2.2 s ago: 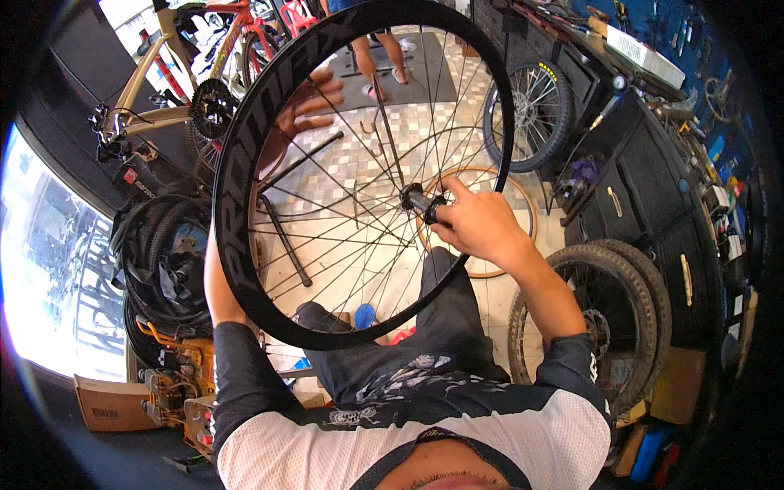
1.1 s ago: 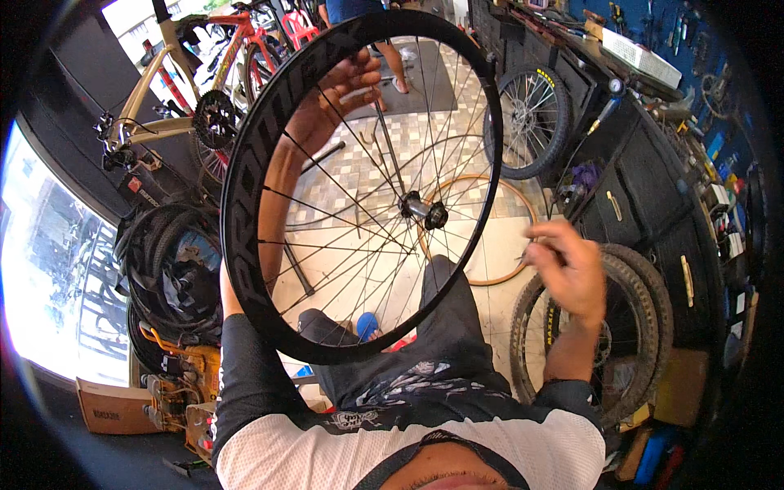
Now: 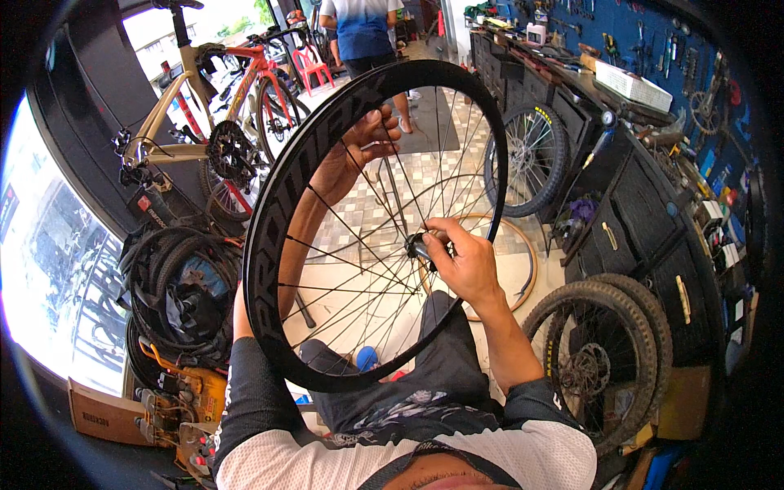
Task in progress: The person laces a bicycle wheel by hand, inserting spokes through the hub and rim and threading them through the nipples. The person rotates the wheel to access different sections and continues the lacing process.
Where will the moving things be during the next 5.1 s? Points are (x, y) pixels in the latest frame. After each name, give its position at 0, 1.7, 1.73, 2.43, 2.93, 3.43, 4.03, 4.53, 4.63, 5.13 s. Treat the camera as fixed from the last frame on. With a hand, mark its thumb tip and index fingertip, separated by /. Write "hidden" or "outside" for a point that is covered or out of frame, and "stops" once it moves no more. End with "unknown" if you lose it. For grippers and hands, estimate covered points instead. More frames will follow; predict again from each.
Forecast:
left hand: (368, 117)/(388, 112) (379, 120)/(407, 115) (379, 118)/(408, 114) (382, 113)/(410, 109) (373, 115)/(405, 109) (394, 110)/(418, 106) (397, 108)/(417, 109) (387, 106)/(405, 111) (377, 107)/(394, 110) (346, 237)/(355, 231)
right hand: (428, 240)/(431, 224) (420, 228)/(427, 220) (420, 227)/(427, 220) (413, 220)/(426, 213) (420, 219)/(415, 214) (427, 209)/(426, 204) (431, 208)/(426, 204) (452, 172)/(474, 155) (440, 176)/(461, 154) (432, 182)/(436, 182)

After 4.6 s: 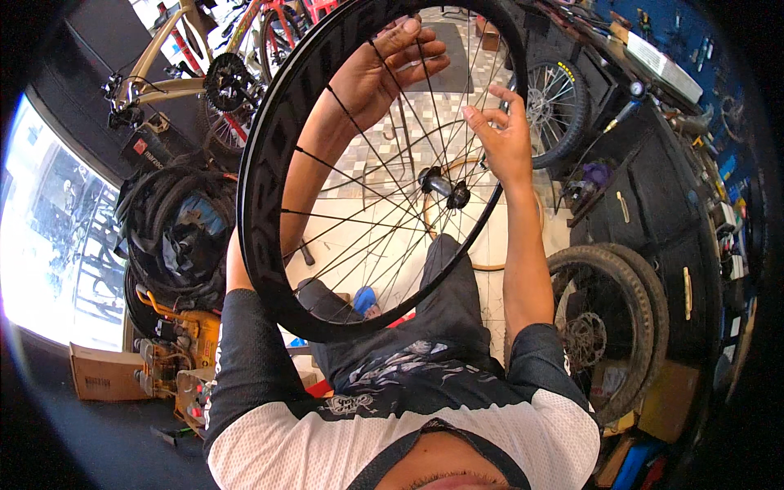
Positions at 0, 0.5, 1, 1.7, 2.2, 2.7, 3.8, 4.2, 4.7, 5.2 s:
black bicycle wheel with spokes: (435, 183) (434, 177) (436, 176) (445, 177) (434, 181) (422, 192) (424, 190) (424, 191) (425, 188) (436, 200)
left hand: (407, 22)/(425, 29) (357, 167)/(367, 162) (347, 209)/(355, 189) (332, 201)/(360, 196) (324, 151)/(333, 151) (364, 174)/(371, 177) (401, 177)/(413, 177) (404, 180)/(414, 169) (406, 180)/(411, 169) (398, 161)/(377, 128)
right hand: (466, 111)/(491, 92) (457, 116)/(461, 117) (462, 118)/(464, 125) (470, 121)/(471, 128) (455, 129)/(450, 128) (438, 138)/(432, 138) (441, 142)/(438, 127) (431, 236)/(452, 221) (434, 240)/(444, 211) (450, 256)/(444, 213)

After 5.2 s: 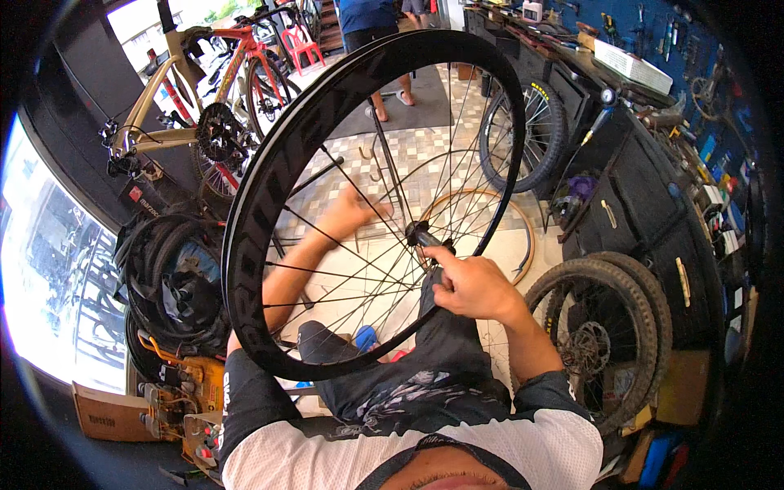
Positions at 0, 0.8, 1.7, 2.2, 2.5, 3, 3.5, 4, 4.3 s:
black bicycle wheel with spokes: (420, 236) (406, 232) (404, 232) (408, 232) (411, 233) stops
left hand: (381, 204)/(359, 173) (310, 44)/(366, 66) (353, 84)/(372, 84) (362, 78)/(384, 82) (365, 84)/(384, 82) (369, 82)/(388, 81) (367, 83)/(388, 81) (374, 84)/(393, 80) (374, 83)/(390, 81)
right hand: (439, 287)/(429, 247) (497, 355)/(485, 315) (429, 227)/(430, 208) (431, 222)/(429, 206) (422, 216)/(428, 202) (415, 211)/(421, 205) (416, 201)/(421, 198) (409, 194)/(419, 186) (404, 196)/(416, 187)

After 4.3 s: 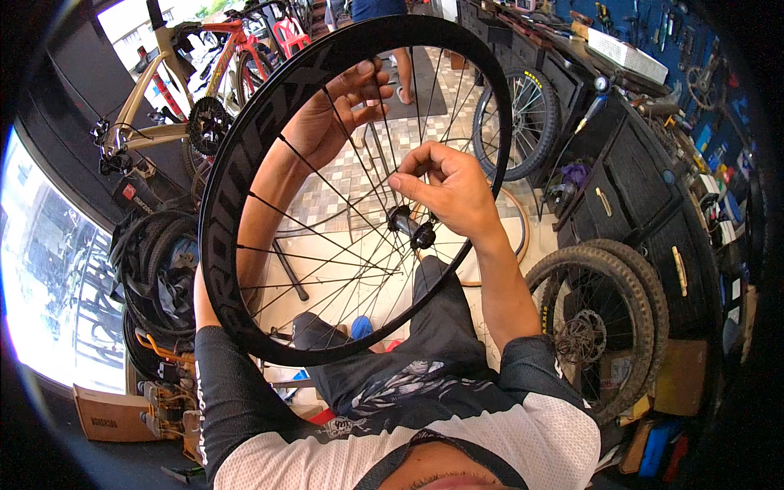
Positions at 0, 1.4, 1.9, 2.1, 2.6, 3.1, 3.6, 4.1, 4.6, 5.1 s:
black bicycle wheel with spokes: (403, 222) (399, 208) (405, 212) (400, 213) (396, 211) (386, 196) (380, 192) (385, 204) (386, 207) (390, 210)
left hand: (359, 70)/(376, 68) (221, 197)/(260, 121) (312, 116)/(354, 84) (330, 109)/(364, 89) (301, 110)/(327, 92) (298, 100)/(323, 83) (289, 109)/(306, 90) (301, 126)/(323, 76) (348, 65)/(366, 84) (379, 54)/(384, 84)
right hand: (392, 183)/(405, 174) (404, 147)/(397, 147) (407, 161)/(421, 136) (401, 157)/(402, 141) (380, 181)/(367, 167) (363, 165)/(369, 148) (346, 164)/(375, 172) (380, 143)/(402, 167) (369, 133)/(392, 147) (388, 39)/(399, 55)

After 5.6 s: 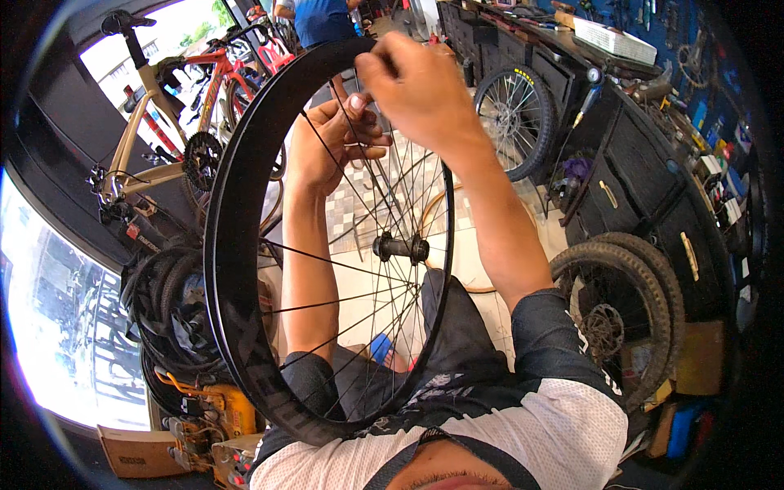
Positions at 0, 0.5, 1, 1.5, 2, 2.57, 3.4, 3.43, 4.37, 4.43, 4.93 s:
left hand: (354, 95)/(364, 117) (346, 203)/(374, 213) (347, 232)/(368, 225) (357, 227)/(370, 227) (330, 186)/(335, 177) (366, 171)/(380, 175) (299, 166)/(324, 137) (298, 168)/(325, 146) (301, 166)/(329, 160) stops
right hand: (362, 61)/(378, 67) (560, 189)/(554, 194) (516, 240)/(514, 241) (425, 204)/(421, 199) (424, 208)/(424, 209) (453, 148)/(440, 138) (366, 204)/(359, 184) (365, 206)/(358, 186) (360, 199)/(350, 184) stops

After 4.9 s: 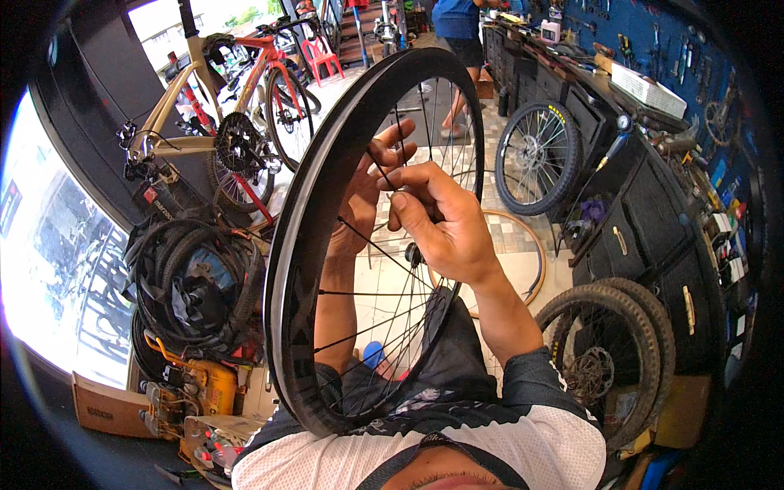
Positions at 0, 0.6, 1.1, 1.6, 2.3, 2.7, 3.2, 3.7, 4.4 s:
black bicycle wheel with spokes: (416, 254) (415, 251) (420, 252) (439, 248) (475, 218) (473, 216) (470, 218) stops
left hand: (356, 156)/(380, 155) (370, 157)/(393, 145) (373, 167)/(394, 150) (395, 163)/(326, 86) (417, 100)/(433, 73) (410, 85)/(401, 46) (395, 62)/(390, 23) (377, 43)/(367, 11) (413, 96)/(404, 42)
right hand: (397, 199)/(391, 183) (401, 196)/(399, 179) (426, 199)/(424, 185) (489, 135)/(485, 115) (525, 134)/(525, 116) (525, 143)/(515, 131) (516, 150)/(504, 135) (524, 151)/(511, 133) (487, 144)/(494, 115)

